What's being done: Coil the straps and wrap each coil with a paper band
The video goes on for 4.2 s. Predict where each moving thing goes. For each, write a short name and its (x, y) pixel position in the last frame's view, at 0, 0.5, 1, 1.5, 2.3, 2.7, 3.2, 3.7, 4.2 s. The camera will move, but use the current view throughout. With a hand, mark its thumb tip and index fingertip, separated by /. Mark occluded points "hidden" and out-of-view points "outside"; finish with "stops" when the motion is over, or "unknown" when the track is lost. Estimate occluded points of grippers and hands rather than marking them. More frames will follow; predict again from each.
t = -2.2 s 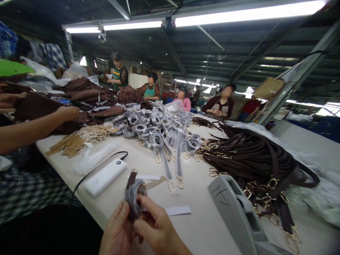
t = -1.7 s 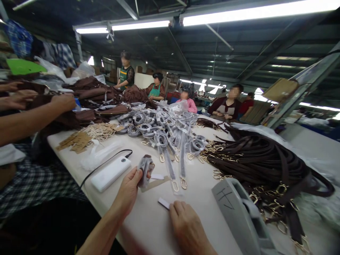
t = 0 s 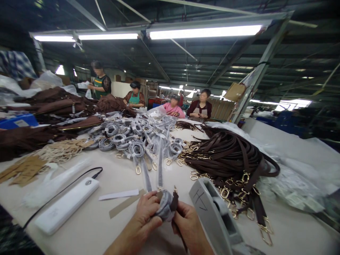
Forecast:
coiled brown strap in plastic sleeve: (166, 204) (146, 187) (138, 186) (136, 188) (136, 186) (135, 186) (140, 188) (144, 192) (145, 193)
white and brown paper band: (181, 237) (164, 220) (154, 215) (152, 223) (151, 220) (155, 217) (160, 213) (165, 221) (171, 222)
left hand: (166, 218)/(171, 222) (142, 191)/(149, 185) (136, 187)/(143, 181) (135, 188)/(142, 182) (135, 187)/(142, 185) (135, 187)/(143, 186) (139, 190)/(148, 189) (144, 193)/(151, 190) (144, 193)/(152, 191)
right hand: (166, 206)/(168, 218) (169, 219)/(164, 225) (166, 220)/(154, 209) (161, 221)/(153, 214) (162, 221)/(148, 213) (159, 219)/(149, 215) (161, 215)/(158, 210) (164, 212)/(159, 209) (167, 209)/(167, 212)

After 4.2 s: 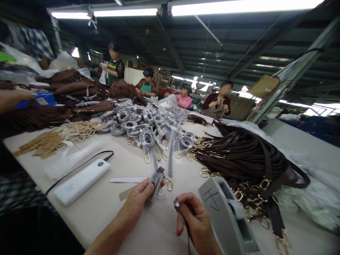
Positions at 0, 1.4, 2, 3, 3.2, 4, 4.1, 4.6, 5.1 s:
coiled brown strap in plastic sleeve: (156, 183) (162, 188) (173, 194) (171, 192) (168, 189) (170, 191) (170, 191) (170, 198) (171, 205)
white and brown paper band: (182, 216) (182, 216) (184, 224) (179, 214) (175, 210) (177, 209) (178, 209) hidden hidden
left hand: (155, 183)/(162, 181) (159, 190)/(167, 184) (170, 205)/(175, 206) (169, 200)/(171, 207) (167, 197)/(170, 203) (170, 199)/(174, 204) (171, 201)/(175, 206) (173, 215)/(176, 221) (169, 225)/(175, 226)
right hand: (179, 202)/(177, 205) (176, 204)/(180, 204) (173, 198)/(177, 200) (171, 208)/(166, 201) (174, 229)/(176, 199) (181, 209)/(171, 210) (182, 207)/(172, 208) (178, 213)/(171, 217) (176, 223)/(175, 227)

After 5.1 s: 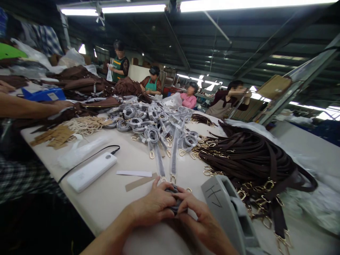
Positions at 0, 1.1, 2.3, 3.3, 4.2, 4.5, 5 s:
coiled brown strap in plastic sleeve: (175, 198) (175, 196) (176, 194) (179, 195) (176, 196) (181, 186) (185, 195)
white and brown paper band: hidden (178, 206) hidden hidden (176, 195) (175, 186) (180, 195)
left hand: (172, 216)/(179, 218) (179, 213)/(183, 208) (175, 209)/(184, 210) (185, 207)/(184, 208) unknown
right hand: (179, 214)/(178, 219) (180, 199)/(180, 194) (187, 207)/(181, 206) (189, 201)/(182, 205) (193, 211)/(183, 210) (269, 212)/(257, 210) (260, 219)/(260, 232)

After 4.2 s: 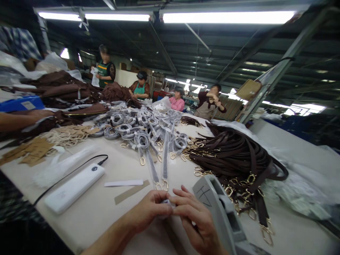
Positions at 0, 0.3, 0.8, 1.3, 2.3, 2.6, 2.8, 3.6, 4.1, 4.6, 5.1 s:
coiled brown strap in plastic sleeve: (167, 204) (172, 192) (176, 201) (178, 201) (179, 202) (178, 204) (179, 204) (185, 213) (184, 208) (183, 214) (181, 208)
white and brown paper band: (167, 203) (166, 193) (171, 201) (172, 201) (177, 207) (178, 211) (176, 209) (181, 222) (181, 219) (182, 225) (182, 216)
piece of clear tape: hidden hidden hidden outside (179, 208) (179, 211) (177, 210) (181, 222) hidden hidden hidden
right hand: (184, 216)/(173, 218) (251, 208)/(241, 207) (246, 215)/(247, 228) outside (180, 212)/(184, 227) (180, 212)/(186, 232) (179, 218)/(184, 233) (177, 222)/(185, 218) (179, 229)/(178, 214) (188, 225)/(180, 219) (184, 211)/(177, 210)

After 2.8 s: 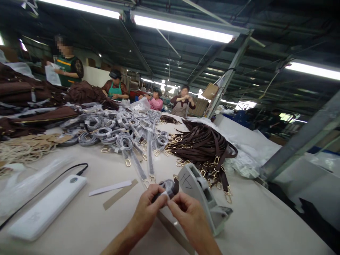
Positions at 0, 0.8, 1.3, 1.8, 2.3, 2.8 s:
coiled brown strap in plastic sleeve: (167, 191) (173, 197) (171, 193) (170, 198) (169, 194) (158, 198)
white and brown paper band: (165, 196) (170, 204) (170, 202) (171, 207) (171, 200) hidden
piece of clear tape: (166, 196) (170, 204) hidden hidden hidden hidden
left hand: (167, 198)/(166, 201) (170, 200)/(165, 208) (172, 206)/(172, 207) (175, 214)/(169, 200) (171, 207)/(177, 209) (133, 178)/(132, 181)
right hand: (168, 201)/(173, 212) (167, 205)/(173, 201) (169, 210)/(167, 200) (176, 205)/(169, 203) (171, 195)/(165, 198) (158, 184)/(171, 184)

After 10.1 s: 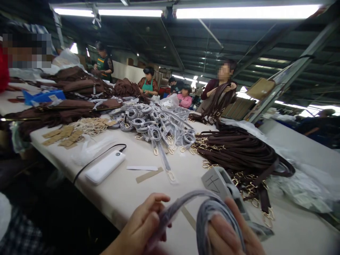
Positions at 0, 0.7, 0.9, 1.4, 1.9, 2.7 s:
brown strap in plastic sleeve with gold clasps: (210, 216) (178, 199) (172, 228) (163, 226) (192, 214) (190, 197)
left hand: (163, 215)/(170, 207) (163, 239)/(165, 254) (156, 241)/outside (158, 234)/(169, 214) (178, 205)/(178, 220) (186, 208)/(191, 198)
right hand: (216, 197)/(217, 238) outside/(163, 195) (161, 243)/(156, 226) unknown

